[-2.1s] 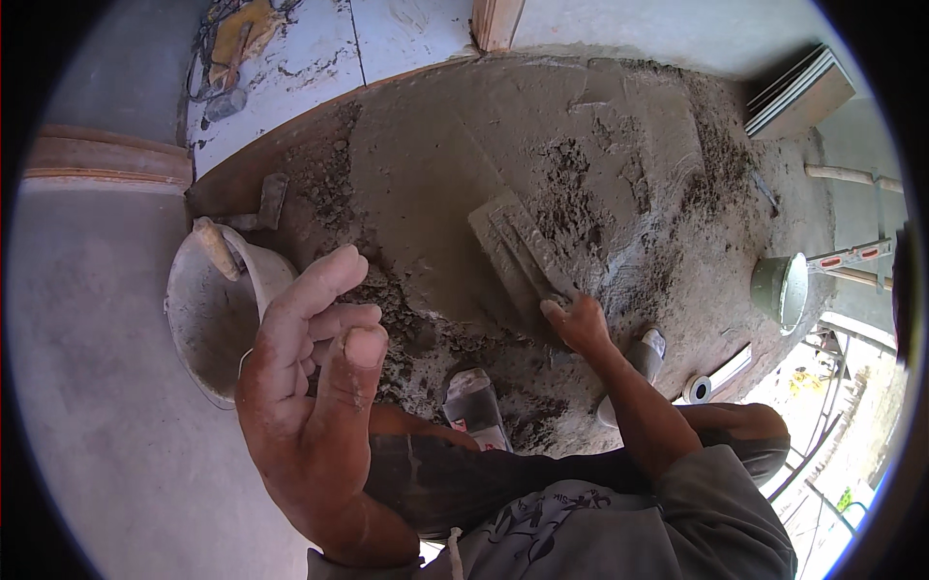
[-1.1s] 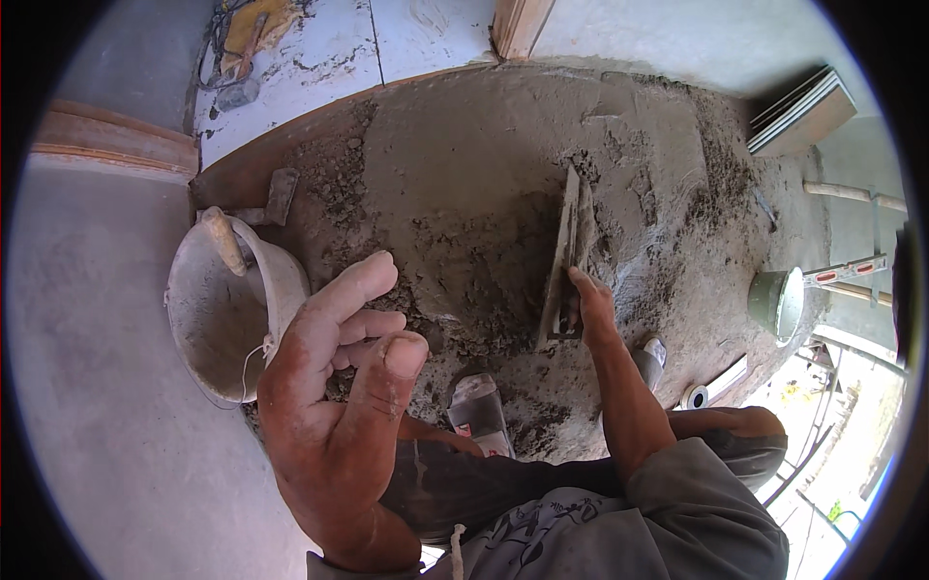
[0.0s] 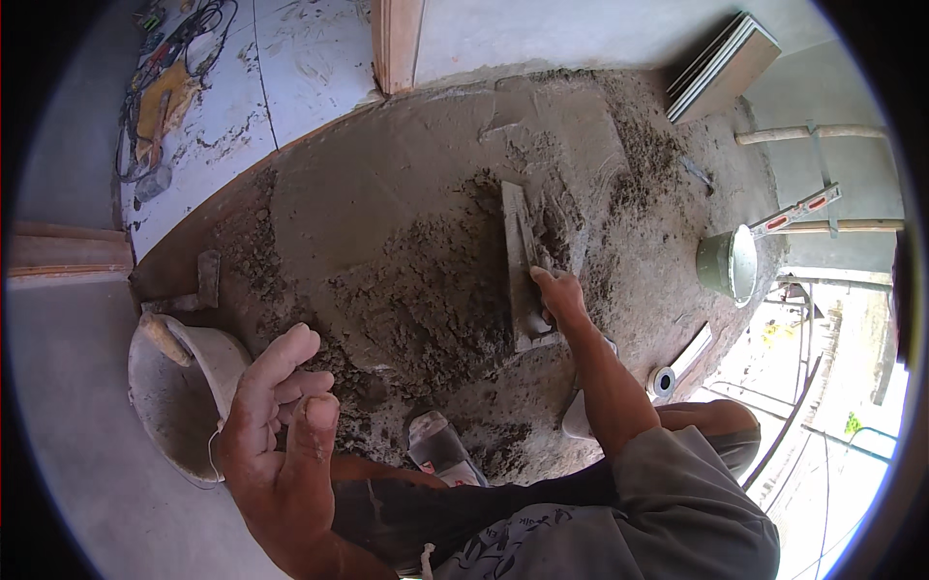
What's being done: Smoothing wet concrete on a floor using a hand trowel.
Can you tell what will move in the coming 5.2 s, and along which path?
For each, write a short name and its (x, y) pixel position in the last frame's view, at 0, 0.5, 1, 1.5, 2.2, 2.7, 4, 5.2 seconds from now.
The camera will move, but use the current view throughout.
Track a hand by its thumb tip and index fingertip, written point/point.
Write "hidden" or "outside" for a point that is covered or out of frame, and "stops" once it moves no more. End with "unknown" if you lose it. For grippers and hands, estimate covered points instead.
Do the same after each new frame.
rectangular hand trowel: (527, 265) (550, 245) (464, 265) (403, 304) (451, 190) (536, 225) (609, 243) (370, 288)
left hand: (326, 395)/(291, 340) (358, 393)/(313, 333) unknown
right hand: (538, 267)/(541, 284) (553, 252)/(567, 261) (493, 288)/(513, 279) (438, 315)/(457, 304) (464, 204)/(484, 200) (552, 228)/(545, 255) (630, 248)/(612, 259) (403, 318)/(413, 290)

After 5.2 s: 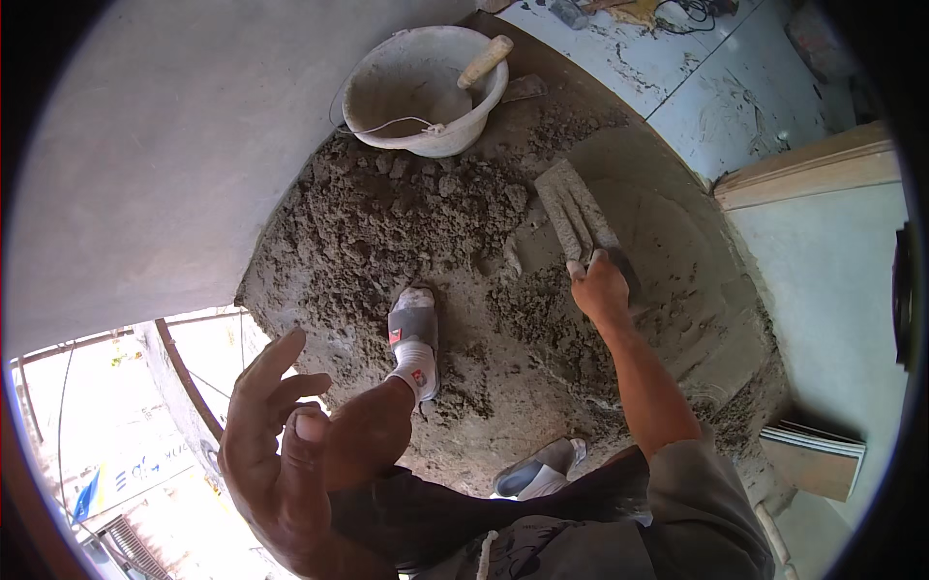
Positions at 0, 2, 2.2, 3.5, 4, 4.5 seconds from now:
rectangular hand trowel: (584, 232) (613, 372) (584, 320) (510, 192) (542, 142) (529, 203)
left hand: (308, 414)/(280, 346) (569, 372)/(518, 301) (429, 380)/(380, 325) (284, 409)/(255, 361) (360, 341)/(328, 309) (348, 378)/(315, 348)
right hand: (570, 267)/(591, 268) (618, 404)/(628, 394) (576, 367)/(593, 344) (522, 199)/(512, 207) (544, 148)/(538, 160) (545, 215)/(529, 216)

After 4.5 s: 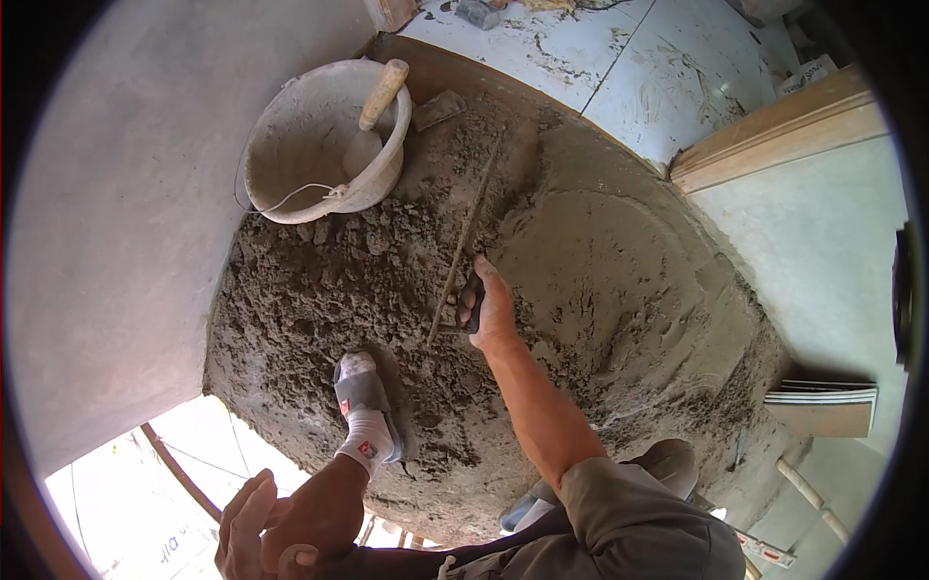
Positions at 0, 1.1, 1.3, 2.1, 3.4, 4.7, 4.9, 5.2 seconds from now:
rectangular hand trowel: (466, 242) (572, 209) (506, 303) (473, 250) (580, 396) (652, 426) (715, 398) (731, 323)
left hand: (299, 524)/(261, 498) (370, 570)/(292, 499) (349, 570)/(282, 501) outside/(268, 529) outside/(328, 497) (594, 403)/(569, 333) (571, 405)/(544, 336) (522, 436)/(484, 376)
right hand: (486, 254)/(469, 255) (571, 238)/(592, 234) (523, 317)/(541, 300) (484, 266)/(489, 242) (588, 425)/(601, 406) (631, 444)/(640, 445) (689, 412)/(697, 417) (712, 340)/(719, 344)

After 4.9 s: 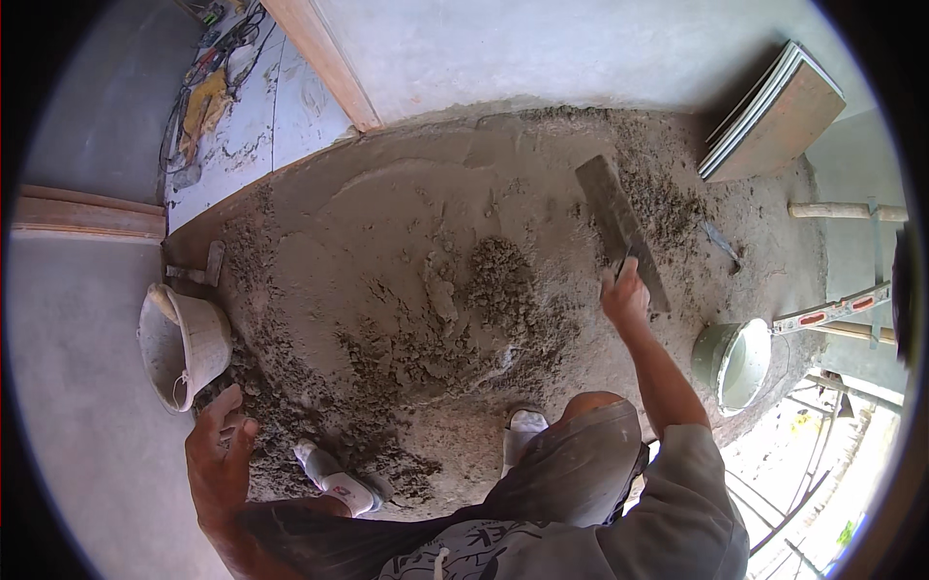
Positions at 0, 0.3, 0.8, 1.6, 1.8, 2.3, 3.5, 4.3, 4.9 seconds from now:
rectangular hand trowel: (623, 235) (571, 156) (540, 306) (450, 329) (391, 385) (507, 302) (402, 214) (483, 336) (379, 400)
left hand: (254, 423)/(231, 392) (261, 454)/(237, 430) (272, 443)/(244, 409) (265, 373)/(264, 344) (248, 366)/(247, 338) (263, 387)/(261, 353) (235, 410)/(227, 375) (231, 424)/(226, 389) (226, 387)/(221, 356)
right hand: (606, 273)/(623, 269) (566, 189)/(582, 184) (557, 343)/(571, 326) (456, 358)/(464, 366) (406, 408)/(432, 401) (499, 319)/(519, 330) (407, 212)/(425, 233) (491, 355)/(512, 356) (398, 423)/(419, 412)

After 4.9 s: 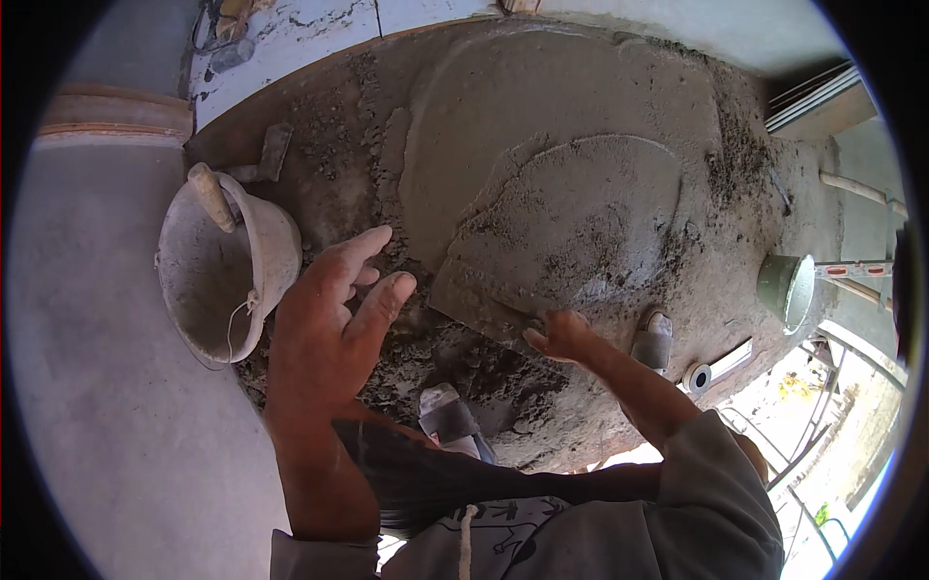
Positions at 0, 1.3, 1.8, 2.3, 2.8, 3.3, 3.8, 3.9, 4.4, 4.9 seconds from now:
rectangular hand trowel: (498, 310) (467, 206) (545, 106) (452, 117) (568, 91) (651, 166) (519, 285) (554, 257) (569, 267) (632, 273)
left hand: (409, 288)/(379, 238) (393, 311)/(360, 257) (441, 288)/(409, 235) (462, 307)/(426, 250) (479, 303)/(441, 253) (475, 315)/(441, 260) (476, 327)/(450, 266) (475, 332)/(448, 269) (446, 376)/(416, 302) (476, 377)/(444, 302)
right hand: (528, 335)/(543, 321) (481, 228)/(502, 220) (555, 112)/(576, 121) (463, 125)/(491, 126) (583, 91)/(602, 105) (658, 166)/(668, 188) (547, 314)/(569, 310) (575, 300)/(596, 301) (580, 292)/(594, 304) (636, 280)/(644, 295)

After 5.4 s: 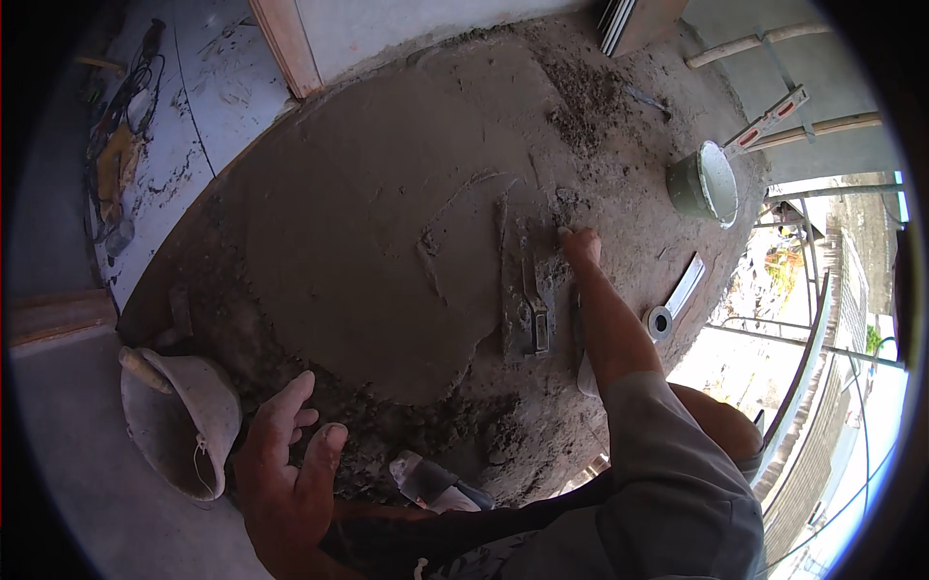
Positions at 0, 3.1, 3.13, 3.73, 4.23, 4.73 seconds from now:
rectangular hand trowel: (530, 283) (405, 312) (410, 308) (487, 170) (517, 109) (464, 102)
left hand: (342, 431)/(302, 383) (384, 504)/(338, 455) (381, 505)/(333, 455) (417, 423)/(366, 380) (322, 440)/(275, 406) (319, 419)/(278, 387)
right hand: (563, 231)/(566, 232) (450, 356)/(445, 315) (459, 346)/(454, 305) (530, 212)/(530, 192) (518, 143)/(521, 129) (476, 90)/(495, 100)

